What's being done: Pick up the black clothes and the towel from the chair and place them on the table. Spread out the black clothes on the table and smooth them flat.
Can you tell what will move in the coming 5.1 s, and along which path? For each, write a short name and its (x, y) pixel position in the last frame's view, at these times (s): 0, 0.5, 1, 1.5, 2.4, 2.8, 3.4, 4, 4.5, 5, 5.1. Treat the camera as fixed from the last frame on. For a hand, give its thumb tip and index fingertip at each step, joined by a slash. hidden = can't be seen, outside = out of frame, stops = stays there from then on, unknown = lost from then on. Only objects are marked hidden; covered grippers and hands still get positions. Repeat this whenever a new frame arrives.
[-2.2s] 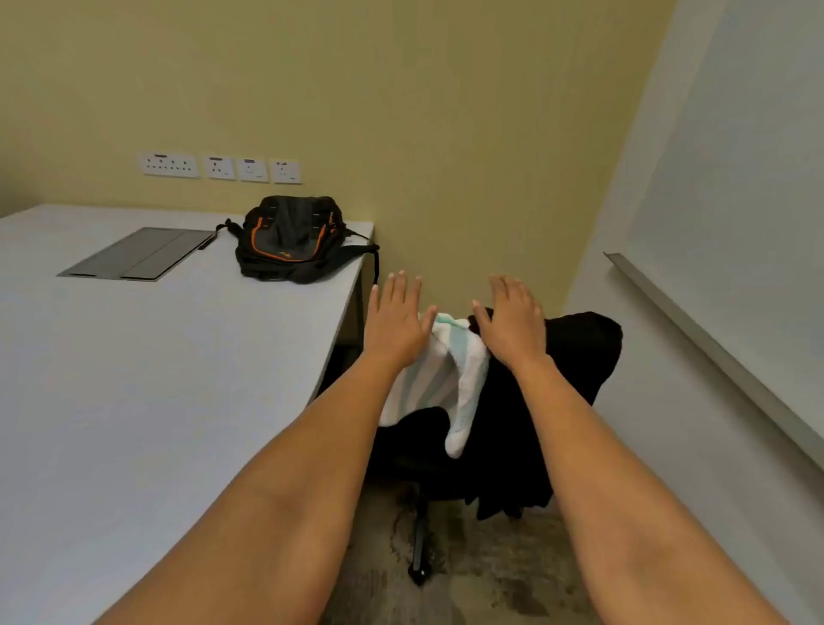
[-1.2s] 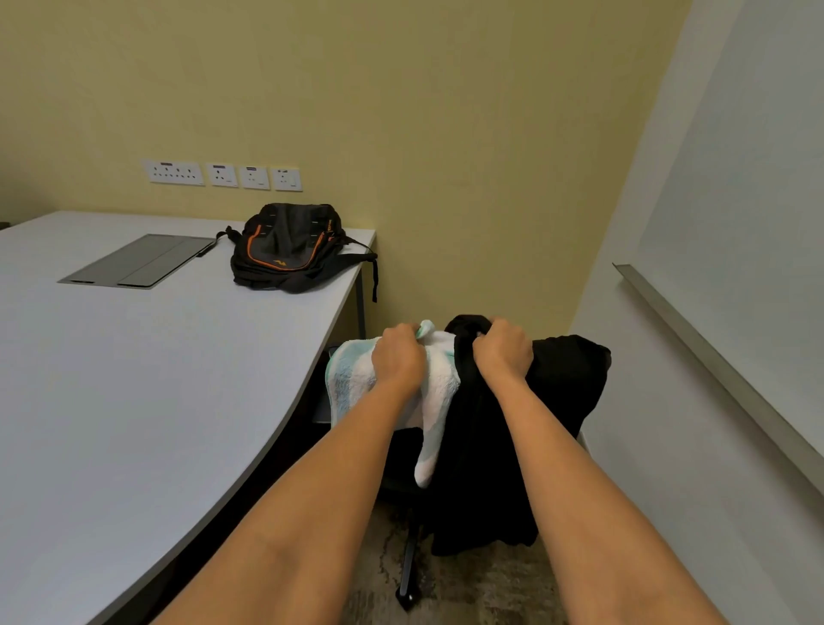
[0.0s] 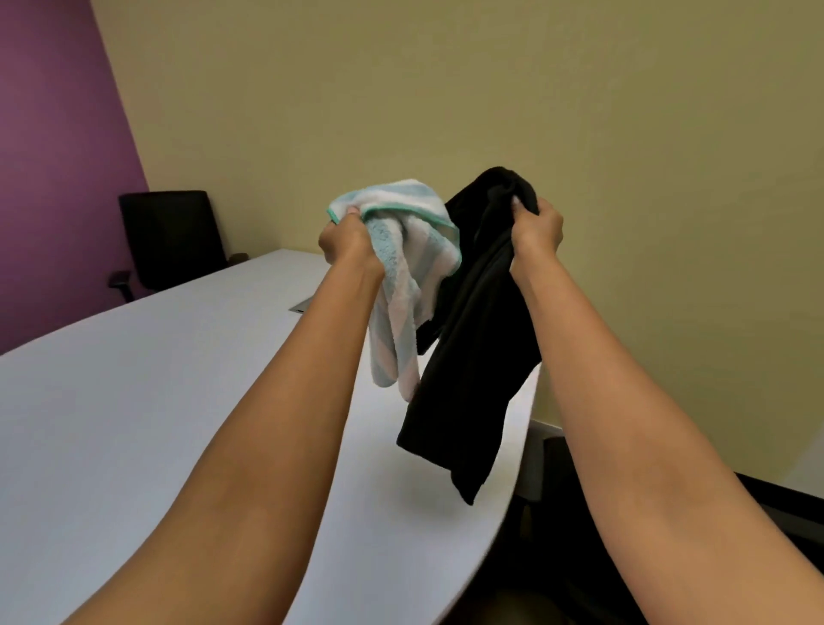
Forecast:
black long-sleeved shirt: (479, 329) (385, 323) (370, 403) (369, 413) (365, 397) (371, 385) (368, 388) (363, 402) (366, 409) (365, 411) (365, 402)
teal and white striped towel: (404, 264) (325, 317) (315, 420) (289, 421) (298, 413) (297, 363) (372, 284) (402, 327) stops
left hand: (359, 215)/(360, 220) (291, 267)/(288, 270) (301, 351)/(287, 356) (338, 396)/(321, 392) (305, 399)/(277, 409) (299, 349)/(306, 348) (325, 346)/(312, 343) (326, 366)/(311, 362) (326, 391)/(303, 389) (332, 387)/(326, 402) (329, 373)/(325, 384)
right hand: (514, 197)/(510, 196) (379, 222)/(379, 218) (328, 368)/(324, 371) (366, 387)/(369, 376) (338, 376)/(337, 370) (300, 369)/(295, 349) (377, 283)/(371, 275) (378, 354)/(379, 335) (364, 360)/(363, 352) (351, 347)/(350, 355) (344, 329)/(339, 338)

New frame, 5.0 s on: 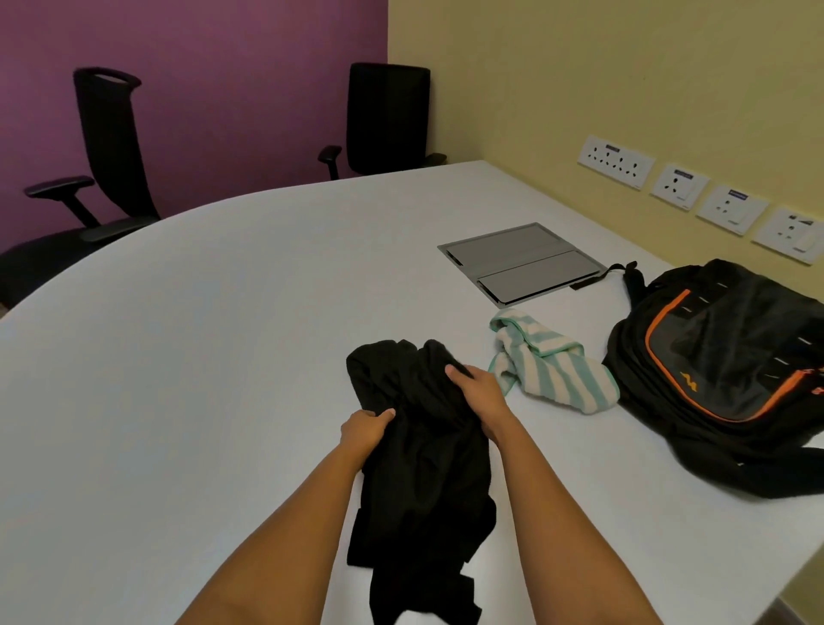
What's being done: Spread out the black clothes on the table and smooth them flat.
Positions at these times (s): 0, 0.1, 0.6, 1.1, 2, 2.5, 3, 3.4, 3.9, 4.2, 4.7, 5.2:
black long-sleeved shirt: (422, 466) (419, 463) (409, 460) (396, 422) (382, 453) (379, 457) (394, 437) (392, 427) (395, 428) (402, 415) (372, 436) (376, 483)
left hand: (393, 409)/(384, 418) (394, 391)/(389, 398) (409, 317)/(408, 303) (374, 265)/(382, 279) (330, 306)/(330, 312) (317, 440)/(275, 446) (372, 429)/(363, 453) (369, 424)/(371, 409) (339, 449)/(331, 411) (316, 460)/(307, 417) (228, 406)/(222, 411) (276, 374)/(271, 375)
right hand: (446, 367)/(443, 372) (440, 341)/(432, 346) (404, 289)/(399, 308) (472, 189)/(461, 217) (436, 334)/(443, 314) (337, 491)/(360, 444) (423, 350)/(421, 346) (396, 459)/(411, 413) (453, 419)/(454, 414) (486, 359)/(478, 349) (425, 433)/(413, 440) (432, 374)/(447, 362)

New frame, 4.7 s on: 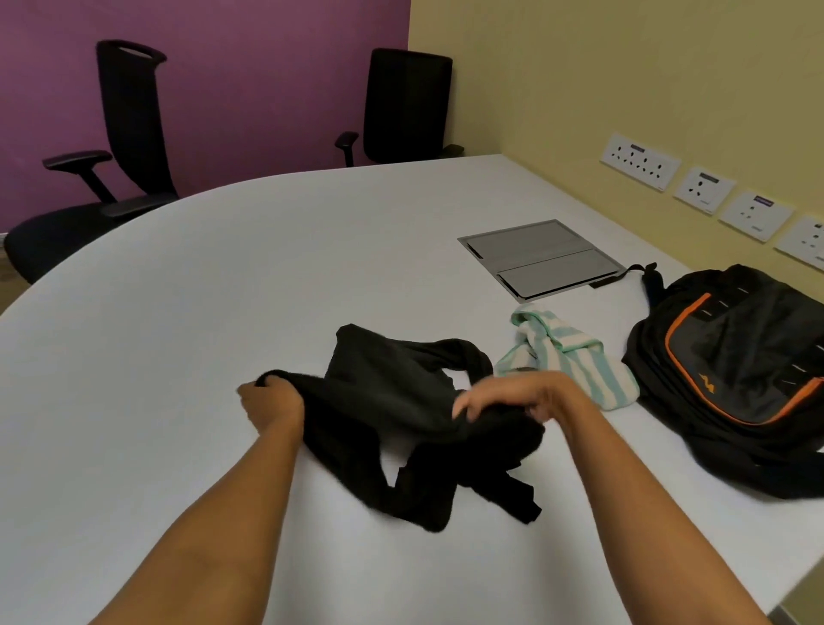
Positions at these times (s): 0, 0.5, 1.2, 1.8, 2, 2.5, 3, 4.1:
black long-sleeved shirt: (406, 419) (403, 465) (395, 418) (401, 451) (399, 451) (410, 422) (411, 422) (386, 401)
left hand: (264, 384)/(256, 388) (309, 355)/(302, 356) (340, 352)/(328, 354) (316, 346)/(309, 347) (290, 345)/(289, 345) (263, 355)/(257, 347) (346, 353)/(319, 338) (324, 416)/(316, 401)
right hand: (463, 418)/(453, 424) (460, 363)/(473, 353) (410, 233)/(406, 223) (480, 394)/(494, 389) (474, 407)/(476, 402) (517, 287)/(521, 271) (496, 359)/(517, 352) (535, 416)/(567, 411)

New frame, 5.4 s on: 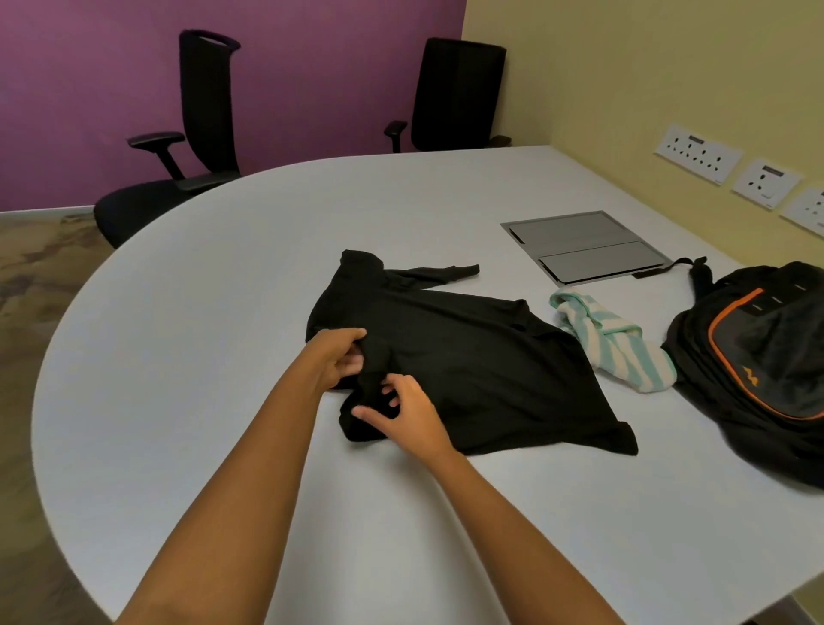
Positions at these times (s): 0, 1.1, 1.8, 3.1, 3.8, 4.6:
black long-sleeved shirt: (457, 367) (466, 356) (439, 367) (448, 408) (446, 388) (427, 373)
left hand: (367, 333)/(364, 343) (382, 268)/(386, 283) (380, 369)/(366, 378) (300, 435)/(286, 420) (390, 306)/(382, 295) (373, 313)/(357, 292)
right hand: (358, 405)/(375, 386) (417, 337)/(423, 337) (465, 402)/(463, 393) (620, 435)/(602, 426) (513, 318)/(536, 314) (480, 320)/(495, 305)

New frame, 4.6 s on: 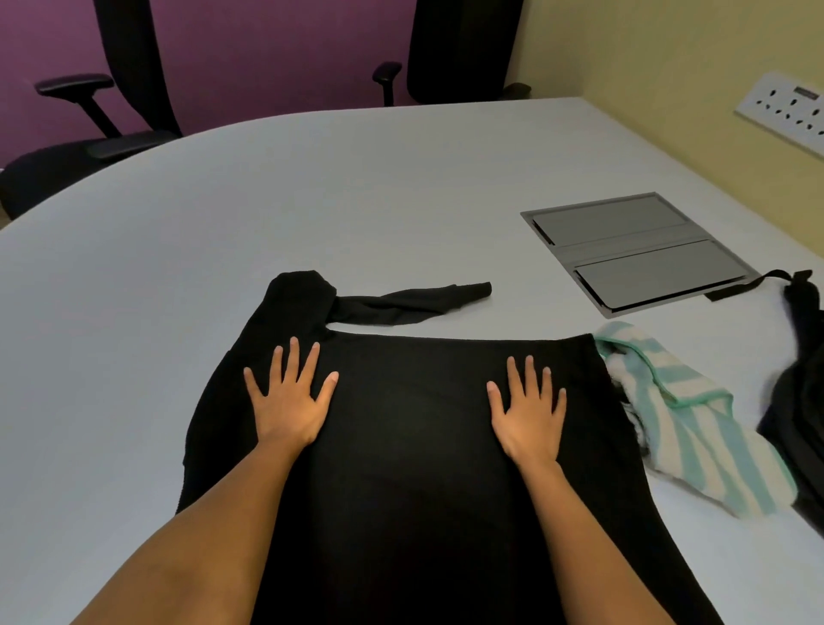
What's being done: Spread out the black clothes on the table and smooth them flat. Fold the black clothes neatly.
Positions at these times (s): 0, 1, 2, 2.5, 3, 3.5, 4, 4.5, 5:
black long-sleeved shirt: (412, 470) (357, 472) (347, 535) (341, 571) outside (355, 553) (360, 543) (357, 524) (360, 505)
left hand: (332, 372)/(310, 337) (299, 482)/(268, 443) outside outside outside outside outside outside/(85, 615) (138, 578)/(113, 542)
right hand: (494, 382)/(516, 355) (486, 458)/(491, 417) outside/(510, 566) outside unknown

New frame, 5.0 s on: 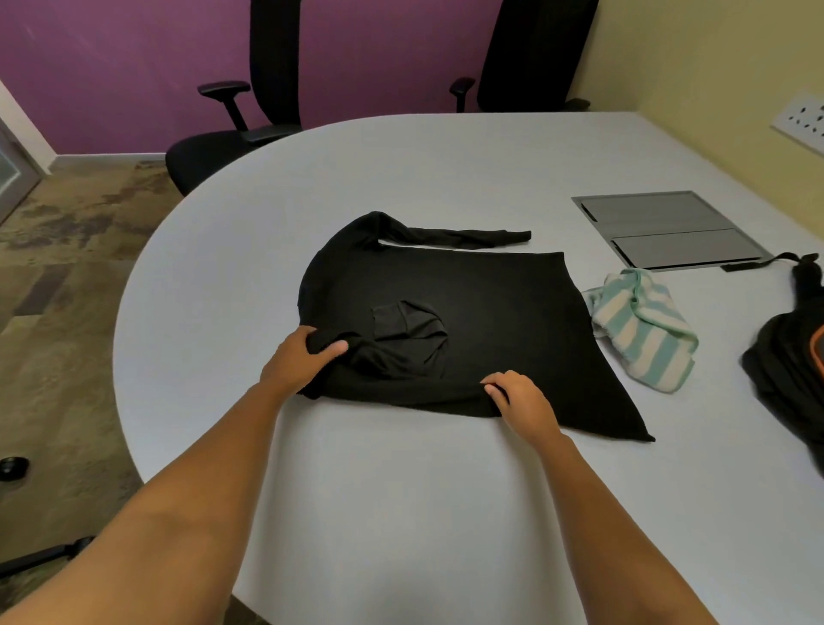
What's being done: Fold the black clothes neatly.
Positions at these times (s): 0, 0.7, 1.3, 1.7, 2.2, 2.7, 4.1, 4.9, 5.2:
black long-sleeved shirt: (457, 332) (455, 335) (447, 333) (446, 336) (451, 340) (454, 341) (435, 332) stops
left hand: (341, 341)/(317, 335) (303, 331)/(304, 342) (290, 330)/(304, 336) (296, 354)/(286, 368) (290, 392)/(286, 387) (268, 347)/(278, 343) (382, 275)/(373, 283) (366, 266)/(361, 262) (369, 307)/(365, 293)
right hand: (490, 384)/(483, 383) (376, 367)/(373, 341) (418, 315)/(407, 309) (431, 344)/(418, 325) (387, 389)/(387, 364) (401, 402)/(396, 373) (420, 231)/(412, 233) (454, 225)/(465, 218) (475, 305)/(485, 287)

